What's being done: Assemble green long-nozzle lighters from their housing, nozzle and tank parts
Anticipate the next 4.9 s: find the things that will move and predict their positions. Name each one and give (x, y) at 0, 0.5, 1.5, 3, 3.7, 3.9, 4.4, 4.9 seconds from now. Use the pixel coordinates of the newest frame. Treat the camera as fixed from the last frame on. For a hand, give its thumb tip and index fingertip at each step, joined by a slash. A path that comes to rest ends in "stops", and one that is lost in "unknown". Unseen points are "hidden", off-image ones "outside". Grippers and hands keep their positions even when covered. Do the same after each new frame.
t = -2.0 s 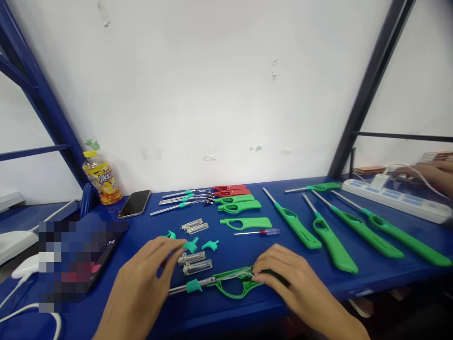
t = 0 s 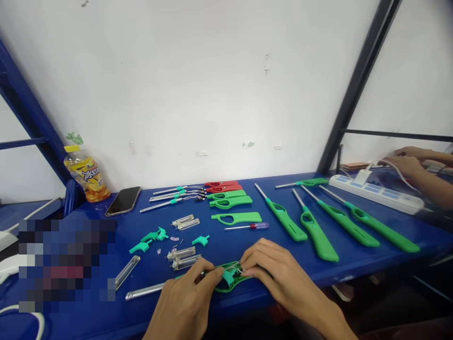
teal plastic trigger: (229, 277) (229, 278) (228, 273) (228, 269) stops
left hand: (207, 274)/(226, 270) (204, 277)/(226, 268) (207, 268)/(224, 270) (212, 269)/(227, 257) (212, 258)/(217, 272) (212, 259)/(217, 270) stops

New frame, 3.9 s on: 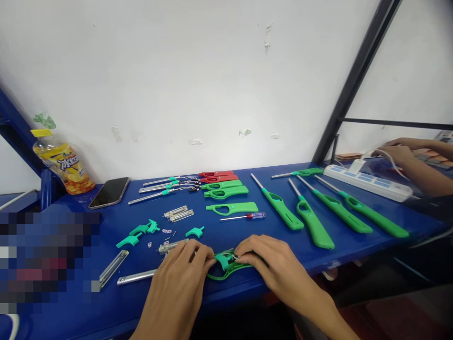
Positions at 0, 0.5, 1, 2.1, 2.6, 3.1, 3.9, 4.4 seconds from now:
left hand: (205, 252)/(211, 262) (206, 255)/(213, 259) (208, 253)/(214, 260) (210, 252)/(214, 263) (209, 254)/(215, 264) (208, 253)/(213, 266) (204, 261)/(216, 263) (218, 267)/(224, 260)

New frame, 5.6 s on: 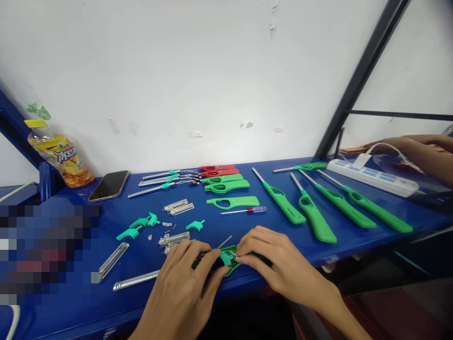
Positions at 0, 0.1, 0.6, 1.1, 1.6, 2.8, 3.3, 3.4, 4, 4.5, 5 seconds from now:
clear fuel tank: (183, 209) (183, 209) (183, 209) (183, 209) (185, 205) (182, 207) (182, 211) (180, 211) (183, 216) stops
small valve lever: (150, 237) (150, 237) (150, 237) (150, 237) hidden (166, 204) (166, 201) (168, 204) (170, 205) stops
left hand: (219, 261)/(223, 253) (219, 261)/(223, 249) (165, 261)/(178, 250) (136, 212)/(147, 215) (143, 240)/(156, 236) (162, 202)/(170, 208) (163, 201)/(167, 203) (165, 201)/(167, 205) (164, 200)/(162, 205) stops
right hand: (239, 255)/(238, 263) (239, 257)/(238, 265) (241, 250)/(239, 259) (202, 207)/(194, 206) (186, 214)/(181, 202) (176, 204)/(179, 205) (169, 221)/(182, 217) (167, 221)/(181, 217) stops

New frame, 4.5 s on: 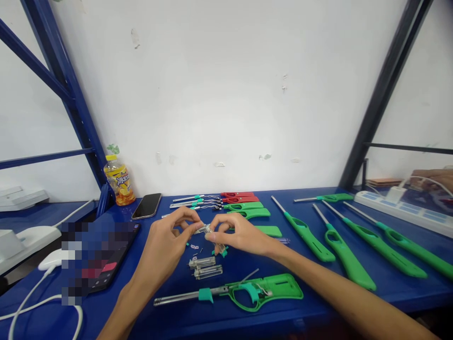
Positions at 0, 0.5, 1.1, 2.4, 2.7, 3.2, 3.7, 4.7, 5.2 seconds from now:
clear fuel tank: (217, 240) (217, 240) (217, 243) (246, 229) (269, 256) (280, 268) stops
small valve lever: (205, 228) (206, 227) (207, 228) (236, 229) (258, 257) (266, 270) stops
left hand: (201, 221)/(198, 225) (201, 222)/(198, 225) (190, 231)/(193, 241) (244, 265)/(250, 272) (249, 271)/(256, 280) (244, 269)/(254, 283) (246, 269)/(255, 282) (244, 272)/(257, 284) (253, 269)/(261, 279)
right hand: (203, 241)/(211, 240) (203, 240)/(211, 239) (208, 242)/(215, 241) (247, 227)/(238, 227) (272, 255)/(267, 260) (277, 262)/(273, 270) (278, 262)/(274, 270) (275, 262)/(270, 271) (279, 266)/(271, 267)

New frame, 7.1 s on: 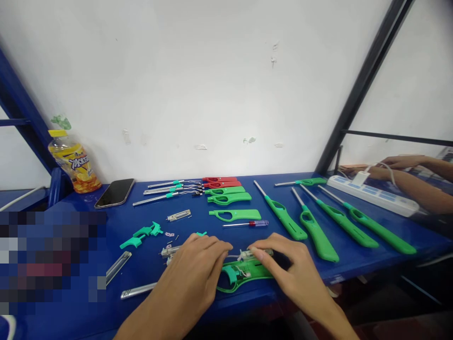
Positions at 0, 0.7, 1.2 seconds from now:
small valve lever: (241, 255) (244, 262) (243, 266)
left hand: (221, 253)/(236, 254) (211, 265)/(222, 272) (231, 288)/(235, 280)
right hand: (253, 247)/(248, 255) (253, 245)/(252, 261) (252, 248)/(253, 265)

